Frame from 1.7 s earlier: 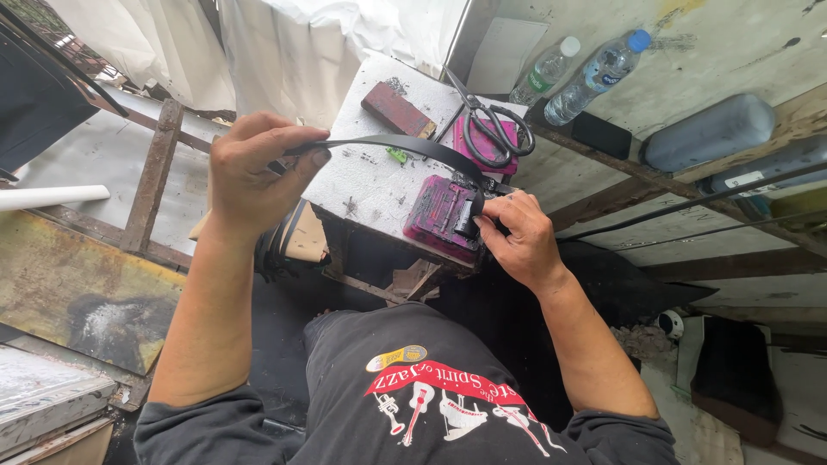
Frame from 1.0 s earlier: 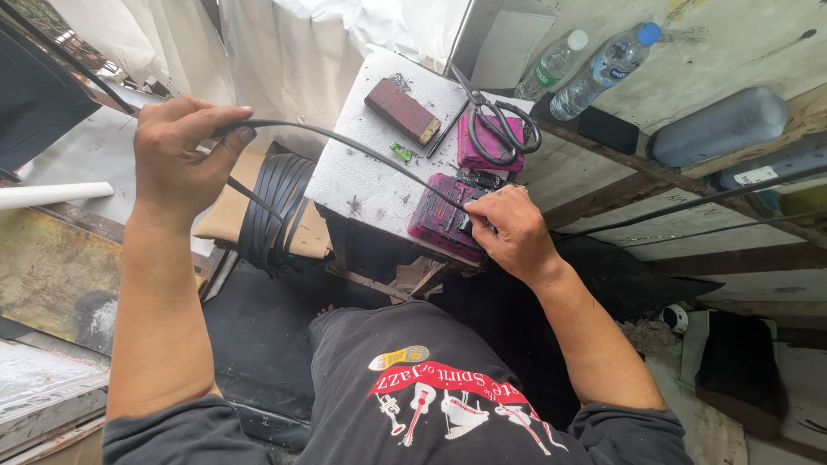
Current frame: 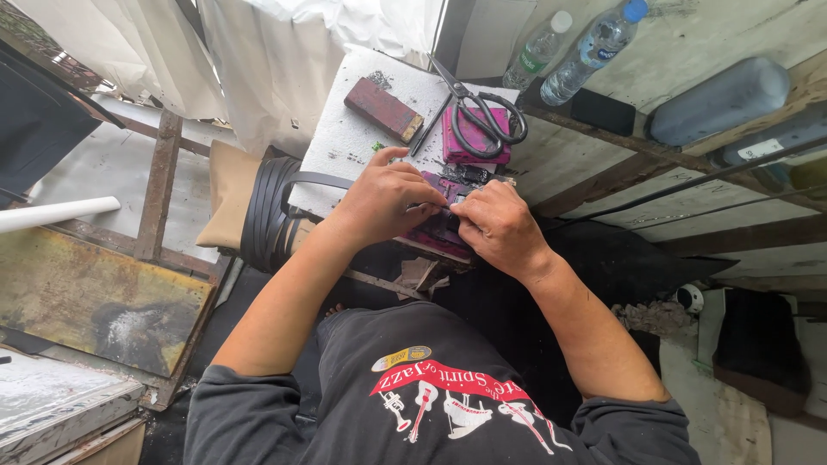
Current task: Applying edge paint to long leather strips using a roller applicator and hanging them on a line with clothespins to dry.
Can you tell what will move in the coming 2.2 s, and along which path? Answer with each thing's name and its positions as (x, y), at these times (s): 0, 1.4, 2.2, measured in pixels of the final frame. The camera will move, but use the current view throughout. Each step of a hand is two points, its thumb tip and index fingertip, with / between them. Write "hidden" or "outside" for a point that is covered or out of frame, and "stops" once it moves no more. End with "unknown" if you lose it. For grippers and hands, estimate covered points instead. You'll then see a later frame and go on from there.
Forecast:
long black leather strip: (317, 178) (505, 226) (544, 245)
right hand: (465, 210)/(457, 215) (596, 255)/(591, 260) (690, 303)/(684, 301)

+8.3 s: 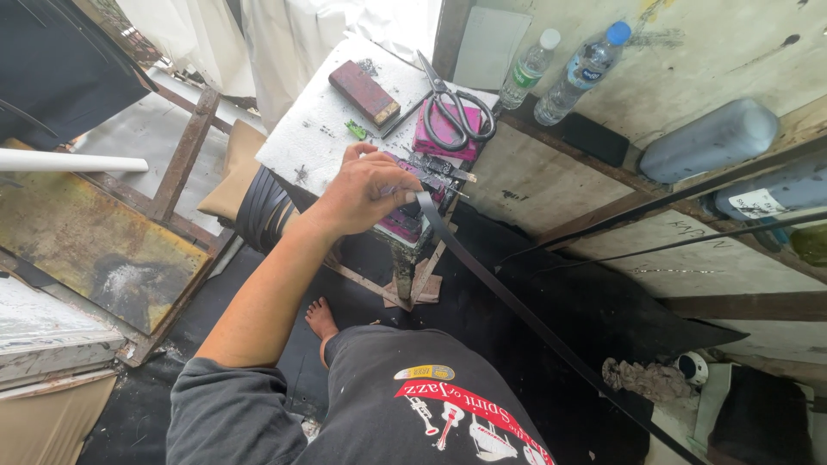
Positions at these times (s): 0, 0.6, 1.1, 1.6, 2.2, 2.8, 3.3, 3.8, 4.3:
long black leather strip: (543, 331) (551, 326) (558, 375) outside outside outside outside outside outside
left hand: (418, 195)/(420, 192) (445, 188)/(446, 187) (624, 240)/(611, 230) outside outside outside outside outside unknown

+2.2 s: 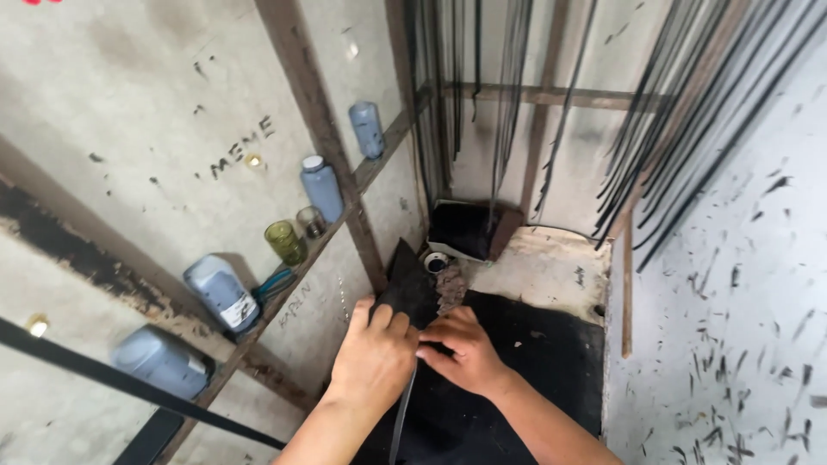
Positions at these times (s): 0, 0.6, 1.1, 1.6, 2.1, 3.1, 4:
long black leather strip: (401, 413) (391, 399) (464, 264) (474, 157) (446, 90) (408, 16) (408, 4)
left hand: (404, 340)/(402, 345) (360, 345)/(375, 344) (419, 229)/(418, 214) (399, 58)/(399, 26) outside outside outside
right hand: (415, 352)/(418, 341) (423, 294)/(423, 285) (493, 176)/(495, 168) (473, 94)/(474, 86) (447, 42)/(448, 34) outside outside

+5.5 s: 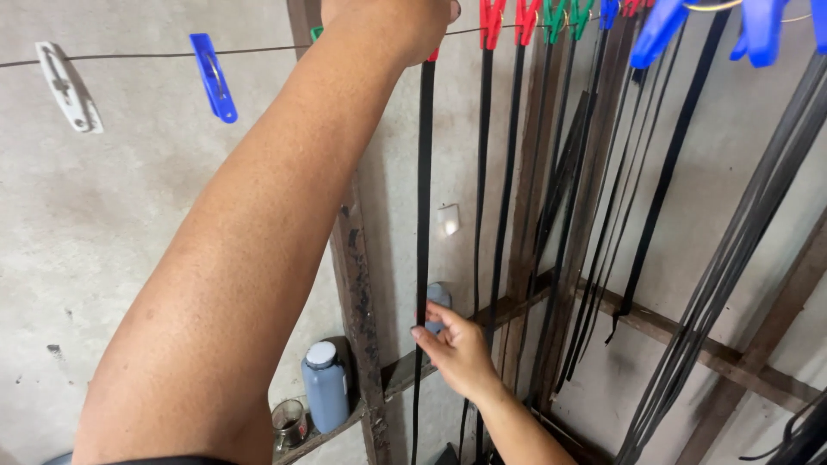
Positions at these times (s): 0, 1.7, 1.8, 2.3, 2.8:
long black leather strip: (423, 265) (469, 263) (469, 263) (469, 263) hidden
left hand: (438, 8)/(429, 32) (455, 88)/(444, 39) (428, 174)/(413, 124) outside outside
right hand: (418, 335)/(426, 303) (436, 379)/(441, 347) (437, 381)/(442, 350) (461, 393)/(467, 363) outside

